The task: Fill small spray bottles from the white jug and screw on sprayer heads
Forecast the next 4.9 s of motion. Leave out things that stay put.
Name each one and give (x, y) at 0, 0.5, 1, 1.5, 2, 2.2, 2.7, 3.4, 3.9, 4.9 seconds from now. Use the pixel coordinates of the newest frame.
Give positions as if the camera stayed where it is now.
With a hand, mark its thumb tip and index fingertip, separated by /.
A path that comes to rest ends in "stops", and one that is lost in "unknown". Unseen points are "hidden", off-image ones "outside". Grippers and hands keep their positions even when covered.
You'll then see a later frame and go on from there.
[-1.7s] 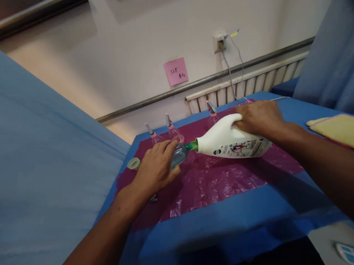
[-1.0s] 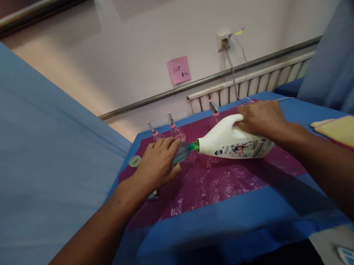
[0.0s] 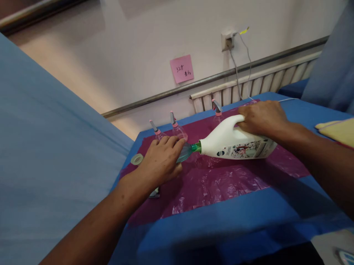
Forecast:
left hand: (177, 163)/(185, 142) (177, 162)/(186, 142) (177, 162)/(187, 142) (176, 161)/(186, 142) (176, 160)/(186, 141) (176, 160)/(186, 141) (175, 161)/(187, 141) (175, 160)/(187, 141) (175, 159)/(188, 141) (174, 156)/(187, 140)

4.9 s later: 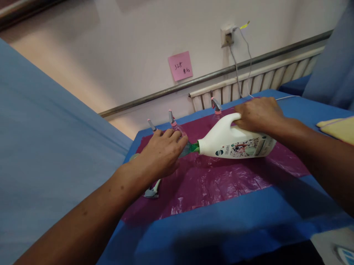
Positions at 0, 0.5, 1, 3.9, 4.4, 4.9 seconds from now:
white jug with green spout: (237, 140) (238, 140) (238, 140) (266, 132) stops
teal spray bottle: (185, 149) (186, 149) (190, 148) hidden (208, 156) (207, 155)
gray and pale green sprayer head: (152, 192) (152, 192) (152, 192) (152, 192) (155, 199) (156, 151)
left hand: (172, 156)/(186, 140) (174, 153)/(187, 142) (175, 148)/(190, 142) unknown

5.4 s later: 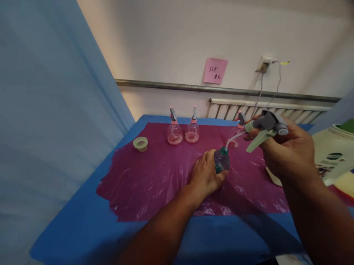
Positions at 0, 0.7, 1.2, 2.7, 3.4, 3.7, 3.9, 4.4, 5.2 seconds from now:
teal spray bottle: (221, 160) (221, 163) (219, 165) (218, 167) (218, 167) (219, 166) (219, 167) (219, 166) (222, 164)
gray and pale green sprayer head: (267, 125) (232, 145) (228, 150) (221, 146) (222, 145) (222, 145) (222, 145) (223, 144) (226, 142)
left hand: (224, 173)/(218, 154) (223, 173)/(218, 156) (222, 172)/(221, 151) (222, 171)/(222, 148) (223, 172)/(222, 148) (224, 171)/(222, 149) (222, 172)/(222, 149) (223, 172)/(220, 149) (223, 174)/(217, 146)
right hand: (245, 132)/(252, 122) (225, 151)/(222, 147) (224, 154)/(221, 148) (221, 151)/(227, 138) (221, 152)/(227, 138) (227, 151)/(227, 138) (222, 152)/(227, 139) (225, 152)/(229, 137) (225, 153)/(224, 147)

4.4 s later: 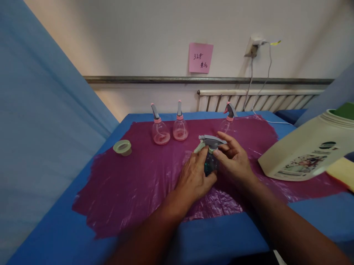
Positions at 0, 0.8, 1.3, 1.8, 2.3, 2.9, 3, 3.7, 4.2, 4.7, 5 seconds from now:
teal spray bottle: (210, 164) (212, 162) (207, 131) (207, 135) (209, 132) stops
gray and pale green sprayer head: (211, 142) (213, 140) (214, 109) (214, 114) stops
clear pink spray bottle: (180, 130) (180, 130) (180, 130) (180, 130) (180, 130) (184, 136) (192, 135) (209, 164) (208, 166) (209, 168) (209, 169)
gray and pink sprayer head: (180, 110) (180, 110) (180, 110) (180, 110) (180, 110) (188, 113) (194, 115) (215, 142) (213, 141) (212, 145) (214, 152)
left hand: (212, 172)/(209, 147) (213, 174)/(205, 144) (215, 175)/(212, 171) (214, 175)/(212, 174) (213, 175)/(211, 175) (204, 159)/(203, 157) (201, 155)/(196, 144) (213, 171)/(208, 158) (216, 171)/(209, 154) (218, 171)/(211, 149) (218, 172)/(215, 156)
right hand: (212, 151)/(217, 135) (212, 153)/(211, 146) (206, 115)/(214, 114) (208, 121)/(214, 118) (185, 122)/(190, 110) (181, 124)/(186, 119) (186, 128)/(192, 123) (208, 155)/(213, 148) (209, 155)/(215, 136) (210, 156)/(218, 132) (209, 155)/(219, 132)

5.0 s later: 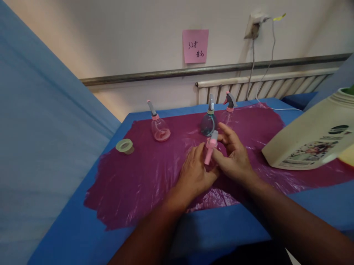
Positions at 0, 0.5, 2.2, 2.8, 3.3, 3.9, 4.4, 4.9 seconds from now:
clear pink spray bottle: (210, 163) (210, 159) hidden (219, 147) (211, 157) (207, 155) (207, 155) (210, 157)
gray and pink sprayer head: (212, 145) (217, 142) (201, 158) (135, 197) (132, 192) stops
right hand: (208, 149)/(217, 124) (208, 151)/(217, 125) (189, 164)/(188, 140) (138, 190)/(131, 193) (216, 171)/(206, 162) (338, 140)/outside (321, 138)/(320, 136) unknown

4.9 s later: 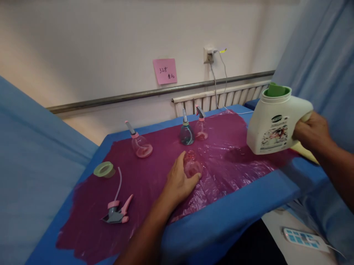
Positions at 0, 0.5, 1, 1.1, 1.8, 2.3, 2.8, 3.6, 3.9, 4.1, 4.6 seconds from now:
white jug with green spout: (258, 131) (244, 134) (228, 140) (226, 141) (222, 147) (226, 146) (225, 148) stops
clear pink spray bottle: (192, 165) (192, 165) (175, 156) (174, 155) (162, 151) (161, 168) (165, 172) (163, 171) (163, 170) (163, 169) (163, 166)
left hand: (197, 174)/(185, 152) (197, 174)/(186, 151) (180, 164)/(169, 144) (178, 163)/(167, 144) (167, 160)/(153, 145) (167, 176)/(154, 157) (168, 183)/(161, 160) (163, 184)/(166, 157) (163, 182)/(166, 156) (162, 181)/(167, 156) (160, 179)/(167, 155)

